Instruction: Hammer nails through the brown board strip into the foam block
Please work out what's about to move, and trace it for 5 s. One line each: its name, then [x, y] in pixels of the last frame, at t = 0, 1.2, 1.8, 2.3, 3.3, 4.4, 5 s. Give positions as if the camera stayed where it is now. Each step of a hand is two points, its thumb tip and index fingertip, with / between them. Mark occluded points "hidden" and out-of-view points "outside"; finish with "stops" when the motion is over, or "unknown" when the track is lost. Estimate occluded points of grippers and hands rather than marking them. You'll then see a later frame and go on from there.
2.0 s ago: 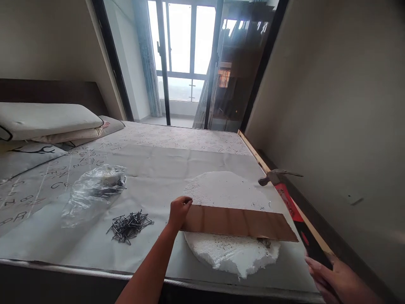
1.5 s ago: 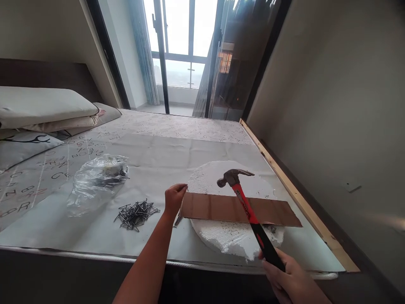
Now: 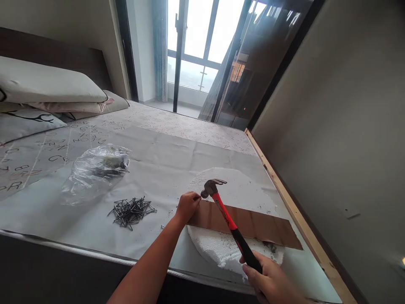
red and black claw hammer: [232, 225] [234, 218] [233, 217] [225, 225] [243, 242] hidden hidden
thin metal nail: hidden hidden hidden hidden [168, 230] [207, 197] [218, 205]
left hand: [199, 198]/[203, 200] [198, 197]/[201, 200] [194, 196]/[199, 195] [172, 191]/[176, 188] [162, 232]/[166, 232] [202, 199]/[206, 200] [211, 203]/[214, 208]
right hand: [239, 262]/[240, 268] [243, 257]/[246, 263] [241, 257]/[247, 264] [235, 264]/[237, 270] [246, 283]/[245, 287] unknown

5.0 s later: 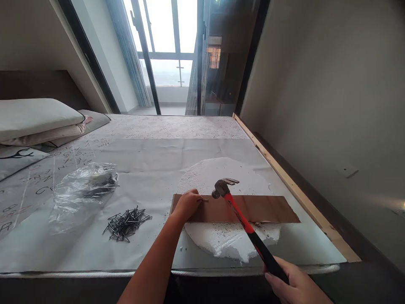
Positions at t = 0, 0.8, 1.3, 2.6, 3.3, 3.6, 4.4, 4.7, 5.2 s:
red and black claw hammer: hidden [247, 228] hidden [221, 220] [217, 221] [224, 220] [244, 236] [253, 233] [251, 229]
thin metal nail: [205, 200] [196, 196] [196, 199] [194, 202] [192, 204] hidden hidden hidden hidden
thin metal nail: hidden hidden hidden hidden hidden hidden [169, 226] [163, 193] [201, 197]
left hand: [199, 200]/[204, 204] [195, 194]/[197, 196] [196, 196]/[198, 198] [192, 201]/[195, 205] [170, 190]/[175, 185] [160, 207]/[163, 204] [166, 225]/[168, 224] [160, 197]/[161, 195] [200, 196]/[203, 196]

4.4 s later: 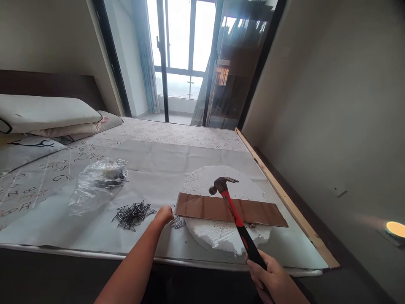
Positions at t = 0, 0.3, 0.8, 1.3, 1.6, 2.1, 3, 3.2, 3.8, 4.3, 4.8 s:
red and black claw hammer: [239, 223] [247, 221] [246, 220] [238, 215] [231, 212] [227, 212] [231, 209] [223, 218] [232, 214] [238, 216] [240, 211]
thin metal nail: [173, 220] [172, 188] [204, 195] [204, 195] [204, 197] [202, 199] [203, 200] hidden hidden hidden hidden
thin metal nail: hidden hidden hidden hidden hidden hidden hidden hidden hidden [177, 222] [167, 201]
left hand: [170, 218]/[172, 217] [169, 191]/[170, 190] [203, 194]/[206, 195] [203, 194]/[205, 195] [202, 195]/[204, 197] [201, 196]/[203, 200] [200, 197]/[204, 197] [185, 186]/[190, 182] [172, 218]/[173, 219] [176, 219]/[178, 217] [168, 203]/[168, 203]
right hand: [246, 256]/[246, 265] [252, 253]/[253, 264] [252, 249]/[251, 258] [245, 241]/[245, 253] [235, 236]/[239, 245] [236, 237]/[241, 245] [237, 238]/[240, 246] [233, 243]/[235, 248] [231, 232]/[232, 237] [239, 238]/[238, 241] [239, 232]/[242, 236]

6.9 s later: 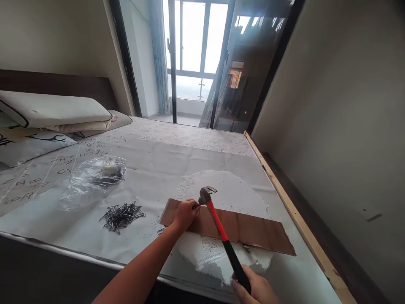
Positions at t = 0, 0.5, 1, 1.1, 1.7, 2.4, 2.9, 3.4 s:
red and black claw hammer: hidden hidden [219, 240] [223, 236] [232, 230] [235, 229] [237, 229] [239, 232]
thin metal nail: hidden hidden hidden hidden hidden [154, 192] [207, 205] [206, 207]
left hand: [199, 205]/[200, 210] [198, 208]/[201, 212] [159, 190]/[163, 186] [150, 193]/[154, 189] [172, 223]/[171, 222] [157, 192]/[157, 190] [208, 204]/[209, 206] [207, 204]/[208, 207]

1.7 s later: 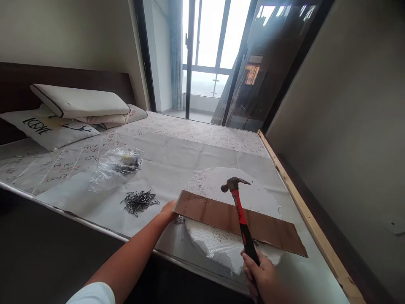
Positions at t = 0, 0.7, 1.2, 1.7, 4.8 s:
thin metal nail: hidden [169, 182] [218, 198] [217, 199] hidden
left hand: [184, 212]/[183, 211] [172, 182]/[172, 180] [219, 197]/[220, 199] [219, 197]/[219, 199] [165, 193]/[169, 190]
right hand: [242, 250]/[241, 258] [245, 250]/[245, 258] [250, 253]/[247, 263] [253, 256]/[251, 265] [240, 260]/[241, 272]

